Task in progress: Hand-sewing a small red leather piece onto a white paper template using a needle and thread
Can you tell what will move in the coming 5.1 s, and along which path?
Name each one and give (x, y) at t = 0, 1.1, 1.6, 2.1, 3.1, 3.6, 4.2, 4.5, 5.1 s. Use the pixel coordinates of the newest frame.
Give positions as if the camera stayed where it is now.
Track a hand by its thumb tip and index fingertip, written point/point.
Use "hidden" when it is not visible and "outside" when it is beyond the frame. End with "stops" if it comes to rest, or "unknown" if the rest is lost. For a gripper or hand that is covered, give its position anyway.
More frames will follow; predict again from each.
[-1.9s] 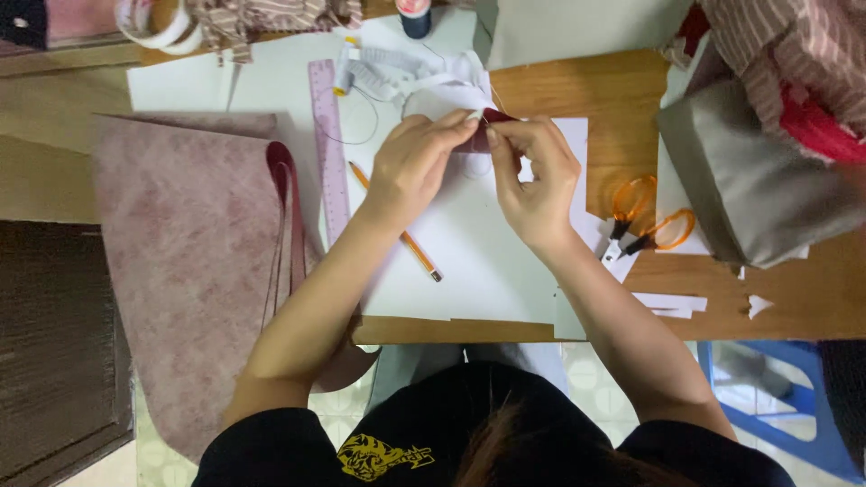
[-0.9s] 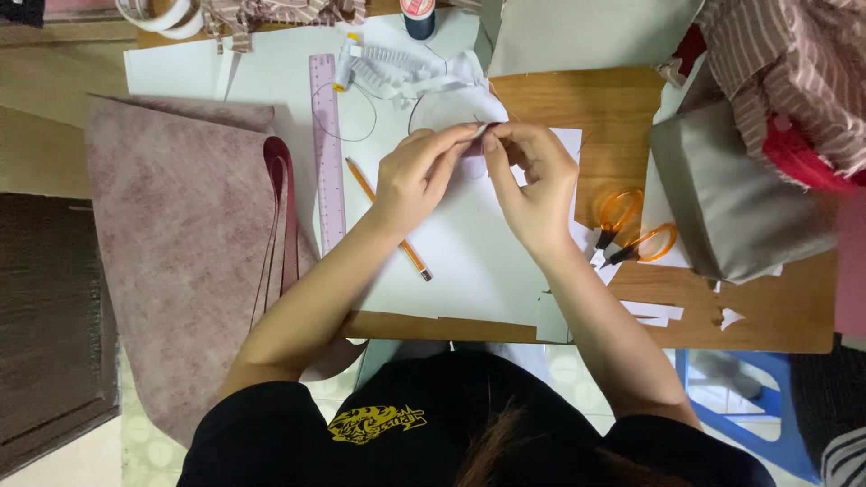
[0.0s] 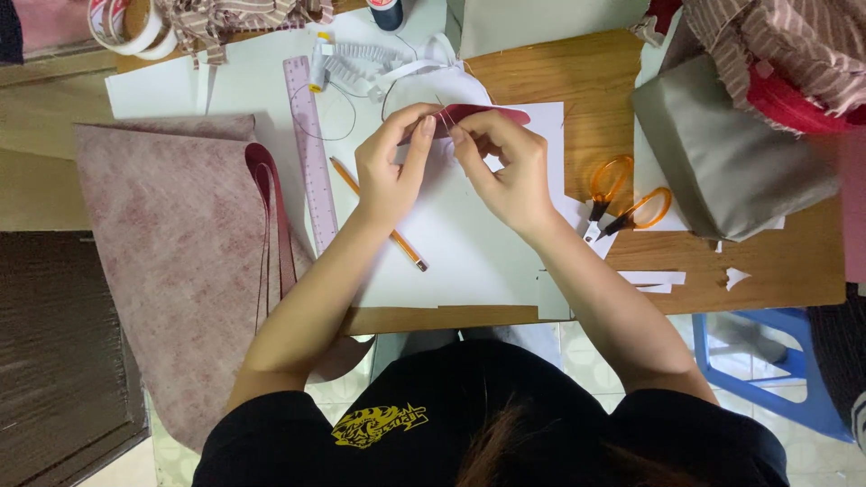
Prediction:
red leather piece with white template backing: (453, 111) (435, 86) (434, 83) (435, 81) (437, 81) (437, 84) (430, 85) stops
sewing needle with white thread: (445, 115) (439, 106) (439, 111) (440, 106) (450, 112) (454, 118) (445, 93) (458, 115) (458, 125)
left hand: (426, 120)/(435, 109) (427, 118)/(439, 112) (424, 125)/(432, 116) (425, 126)/(435, 119) (427, 129)/(448, 121) (428, 133)/(450, 121) (425, 132)/(441, 120) (438, 140)/(451, 131) (439, 138)/(448, 136)
right hand: (459, 132)/(454, 139) (460, 132)/(453, 132) (461, 133)/(455, 131) (461, 138)/(456, 141) (460, 141)/(455, 143) (466, 136)/(459, 141) (520, 103)/(510, 97) (482, 124)/(467, 123) (455, 137)/(464, 143)

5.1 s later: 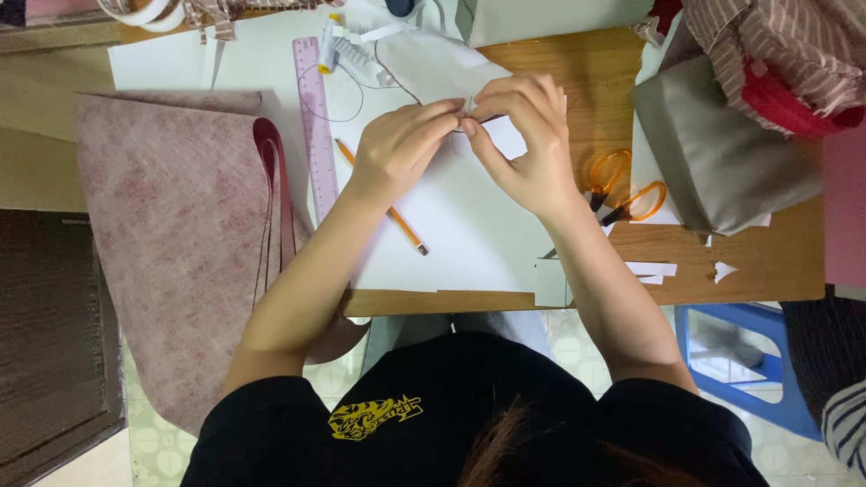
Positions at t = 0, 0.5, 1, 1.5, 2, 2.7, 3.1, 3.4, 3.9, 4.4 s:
red leather piece with white template backing: (440, 68) (438, 66) (439, 61) (439, 62) (444, 59) (442, 60) (456, 68) (462, 68) (504, 43) (551, 39)
sewing needle with white thread: (468, 106) (468, 106) (469, 103) (467, 109) (465, 105) (439, 130) (375, 143) (325, 281) (196, 418) (254, 365)
left hand: (448, 120)/(457, 117) (446, 115)/(454, 118) (449, 115)/(455, 115) (453, 117)/(459, 116) (450, 118)/(460, 108) (441, 143)/(433, 94) (350, 170)/(395, 140) (307, 320)/(361, 268) (191, 437)/(215, 390) (235, 357)/(257, 321)
right hand: (466, 117)/(474, 122) (468, 116)/(469, 122) (469, 114)/(472, 117) (470, 116)/(473, 119) (477, 112)/(476, 115) (503, 89)/(503, 96) (526, 79)/(528, 85) (535, 78)/(534, 86) (576, 88)/(572, 93) (587, 102)/(586, 98)

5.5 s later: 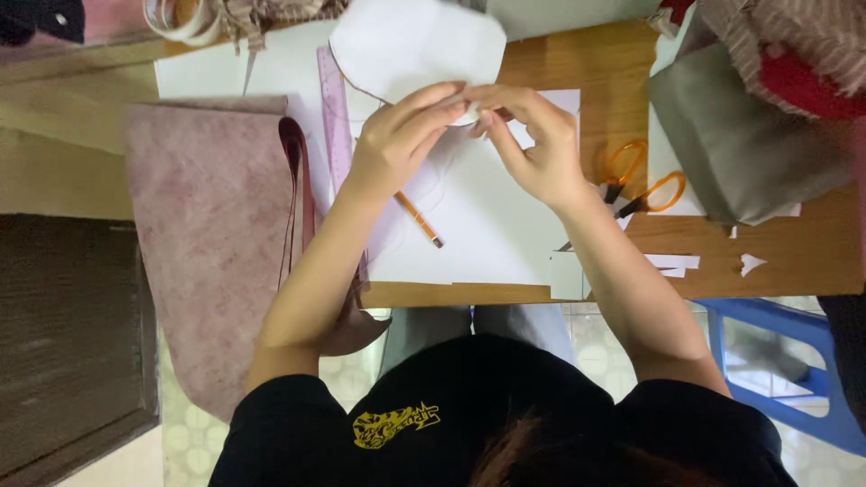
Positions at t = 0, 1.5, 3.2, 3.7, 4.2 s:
red leather piece with white template backing: (417, 51) (409, 74) (373, 80) (343, 87) (312, 94)
sewing needle with white thread: hidden hidden (640, 17) outside hidden
left hand: (456, 115)/(461, 109) (415, 95)/(426, 89) (407, 131)/(350, 89) unknown
right hand: (485, 114)/(481, 110) (547, 74)/(550, 80) (619, 44)/(618, 52) (657, 32)/(653, 37) (821, 3)/outside

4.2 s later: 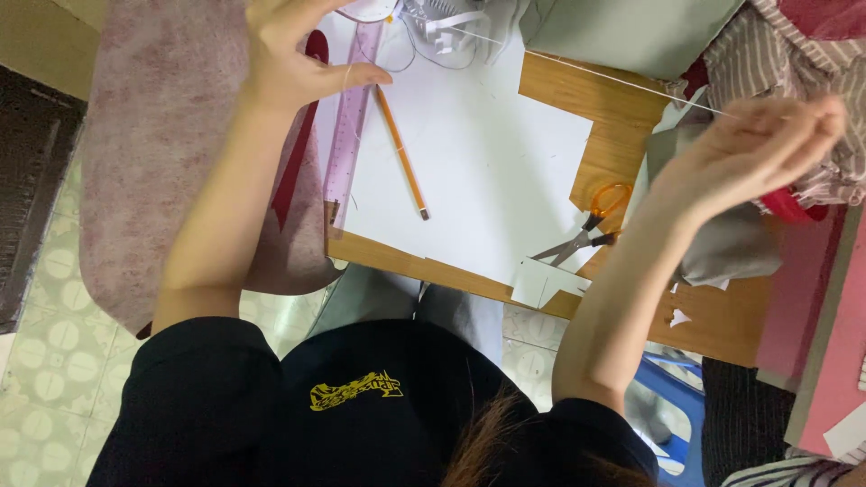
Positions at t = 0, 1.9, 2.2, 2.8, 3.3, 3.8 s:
red leather piece with white template backing: (368, 8) (402, 4) outside (503, 17) (493, 3) outside
sewing needle with white thread: hidden hidden (549, 82) (549, 92) (550, 89) (526, 108)
left hand: (396, 80)/outside (417, 100)/(400, 7) (515, 129)/(532, 51) (510, 132)/(521, 71) (504, 79)/(517, 60) (474, 36)/(488, 33)
right hand: (809, 112)/(825, 107) (857, 250)/(854, 257) (547, 107)/(546, 103) (548, 107)/(548, 109) (550, 104)/(555, 108) (538, 117)/(534, 119)

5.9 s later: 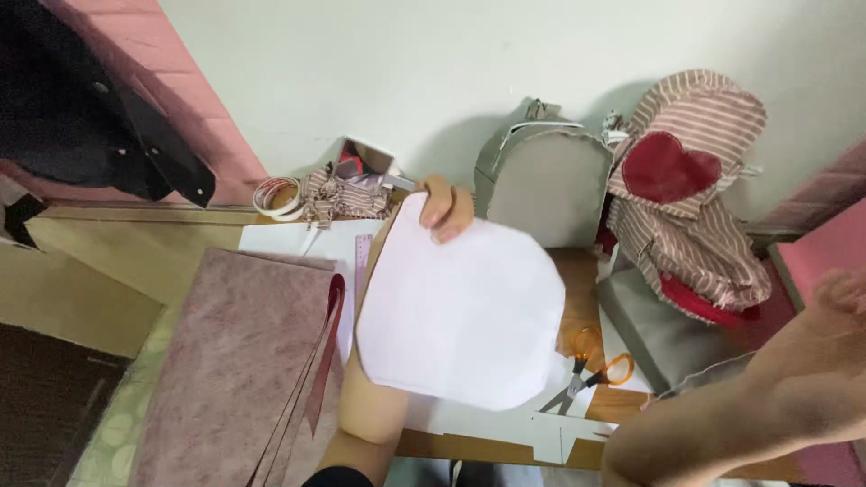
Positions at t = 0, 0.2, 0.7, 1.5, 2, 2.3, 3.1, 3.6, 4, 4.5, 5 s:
red leather piece with white template backing: (460, 304) (449, 305) (438, 312) (459, 336) (520, 269) (520, 279) (523, 276) (529, 273) (539, 268) (545, 269) (546, 273)
sewing needle with white thread: hidden hidden (548, 286) (540, 275) (567, 252) (557, 248) (631, 242) hidden hidden hidden hidden
left hand: (408, 224)/(430, 224) (420, 193)/(445, 219) (493, 221)/(489, 257) (524, 223)/(567, 249) (484, 237)/(509, 203) (524, 234)/(528, 224) (515, 225)/(519, 225) (523, 223)/(526, 225) (536, 221)/(539, 220) (542, 223)/(543, 223) (544, 228)/(544, 230)
right hand: outside (833, 293)/(787, 325) (569, 289)/(572, 284) (550, 291)/(557, 288) (577, 266)/(585, 264) (569, 259)/(577, 262) (649, 257)/(638, 246) (635, 280)/(624, 276) (596, 272)/(588, 273) (697, 324)/(688, 314) unknown

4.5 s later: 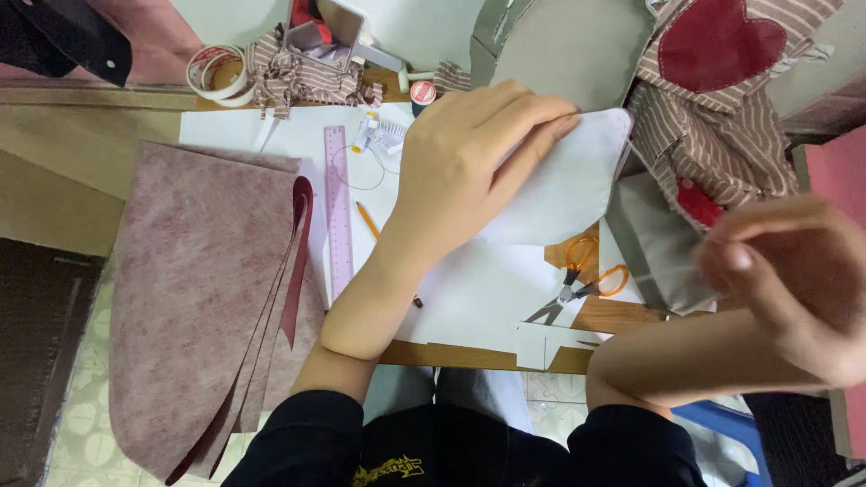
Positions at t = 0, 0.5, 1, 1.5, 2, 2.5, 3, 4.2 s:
red leather piece with white template backing: (562, 183) (561, 188) (563, 209) (561, 217) (560, 218) (551, 208) (563, 196) (571, 179)
sewing needle with white thread: hidden hidden (611, 158) (611, 155) (612, 152) (610, 141) (611, 130) (599, 114)
left hand: (566, 117)/(567, 116) (567, 125)/(566, 127) (574, 136)/(581, 138) (577, 148)/(583, 146) (575, 147)/(581, 142) (568, 138)/(578, 132) (558, 137)/(573, 123) (553, 134)/(573, 124)

